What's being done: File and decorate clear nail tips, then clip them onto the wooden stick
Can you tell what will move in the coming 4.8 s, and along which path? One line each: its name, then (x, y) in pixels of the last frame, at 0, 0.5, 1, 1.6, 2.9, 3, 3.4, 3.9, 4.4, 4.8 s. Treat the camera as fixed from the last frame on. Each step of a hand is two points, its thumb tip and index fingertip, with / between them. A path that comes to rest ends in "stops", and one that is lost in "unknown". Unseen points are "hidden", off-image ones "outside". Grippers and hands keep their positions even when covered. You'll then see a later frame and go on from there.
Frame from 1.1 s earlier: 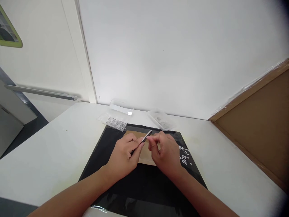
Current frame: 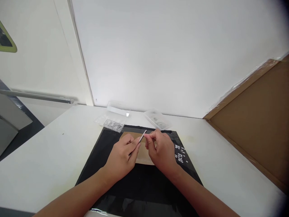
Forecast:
black nail file: (138, 143) (138, 143) (138, 142) (134, 141) stops
clear nail tip: (144, 136) (144, 135) (145, 135) (158, 128) (168, 125) (168, 125) (168, 126) hidden hidden hidden
left hand: (139, 145)/(143, 145) (139, 145)/(142, 147) (139, 145)/(143, 147) (136, 142)/(138, 132) (135, 142)/(138, 134) stops
right hand: (145, 136)/(148, 143) (145, 135)/(149, 144) (145, 135)/(149, 143) (160, 127)/(161, 134) (170, 125)/(170, 122) (169, 125)/(169, 123) (171, 124)/(170, 124) stops

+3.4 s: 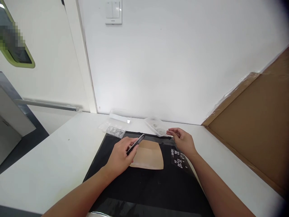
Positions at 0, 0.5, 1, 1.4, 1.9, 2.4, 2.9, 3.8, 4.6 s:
clear nail tip: (167, 132) hidden hidden hidden hidden hidden hidden hidden (151, 136)
right hand: (170, 130)/(169, 130) (172, 130)/(170, 129) (171, 130)/(171, 129) (171, 131)/(170, 130) (173, 130)/(171, 129) (171, 130)/(172, 130) (172, 130)/(171, 128) (172, 130)/(169, 129) (154, 136)/(152, 135)

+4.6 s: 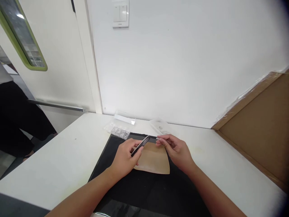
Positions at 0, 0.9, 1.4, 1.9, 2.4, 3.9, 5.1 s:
black nail file: (139, 147) (142, 151) (142, 151) (140, 147) (135, 150) (133, 138) (140, 139)
clear nail tip: (156, 139) (150, 147) (151, 146) (155, 142) (153, 144) (148, 146) hidden
left hand: (142, 148)/(146, 143) (147, 153)/(148, 145) (146, 153)/(148, 144) (145, 149)/(146, 142) (140, 139)/(142, 139) (133, 133)/(128, 137) (137, 140)/(136, 135)
right hand: (160, 139)/(158, 137) (153, 146)/(154, 148) (153, 146)/(154, 148) (157, 144)/(159, 146) (155, 145)/(156, 147) (151, 149)/(148, 145) (160, 138)/(158, 137)

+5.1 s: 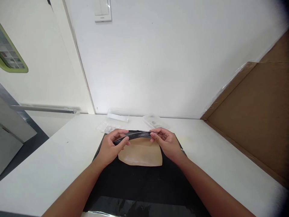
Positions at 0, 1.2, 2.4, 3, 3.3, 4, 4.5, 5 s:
black nail file: (132, 136) (133, 150) (128, 165) (127, 162) (129, 157) stops
clear nail tip: hidden hidden hidden (145, 139) (145, 140) (141, 144) (144, 141) (140, 145)
left hand: (129, 137)/(129, 132) (137, 150)/(133, 157) (142, 153)/(140, 161) (138, 146)/(137, 155) (138, 145)/(139, 150) (140, 149)/(138, 160) (140, 150)/(135, 160) (139, 148)/(135, 159)
right hand: (151, 133)/(150, 132) (148, 138)/(148, 136) (143, 146)/(142, 145) (148, 138)/(146, 136) (147, 139)/(148, 142) (143, 145)/(144, 147) (146, 141)/(147, 144) (143, 143)/(145, 148)

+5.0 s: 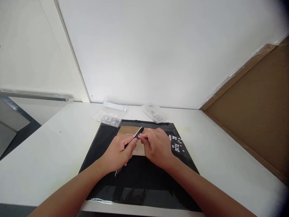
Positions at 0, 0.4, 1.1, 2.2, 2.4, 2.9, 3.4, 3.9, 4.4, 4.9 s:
clear nail tip: (139, 136) (140, 132) (140, 132) (139, 134) (142, 129) (142, 129) (142, 131) (141, 131) stops

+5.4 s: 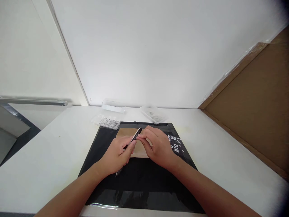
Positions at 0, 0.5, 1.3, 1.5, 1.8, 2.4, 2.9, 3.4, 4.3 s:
black nail file: (127, 151) (128, 151) (127, 150) (126, 151) (127, 149) (129, 146) (130, 144) (129, 144) (133, 143)
clear nail tip: (137, 137) (140, 133) (137, 138) (135, 139) (136, 137) (137, 134) (139, 132) (139, 131) (139, 135)
left hand: (136, 142)/(131, 153) (136, 142)/(130, 154) (135, 142)/(130, 153) (135, 142)/(131, 153) (135, 141)/(131, 153) (136, 142)/(137, 149) (136, 142)/(135, 151) (135, 141)/(136, 148) (136, 144)/(145, 139)
right hand: (140, 136)/(142, 140) (143, 133)/(144, 138) (141, 133)/(144, 140) (140, 134)/(143, 141) (140, 134)/(143, 140) (140, 133)/(143, 140) (141, 131)/(143, 136) (140, 132)/(142, 135) (142, 134)/(146, 140)

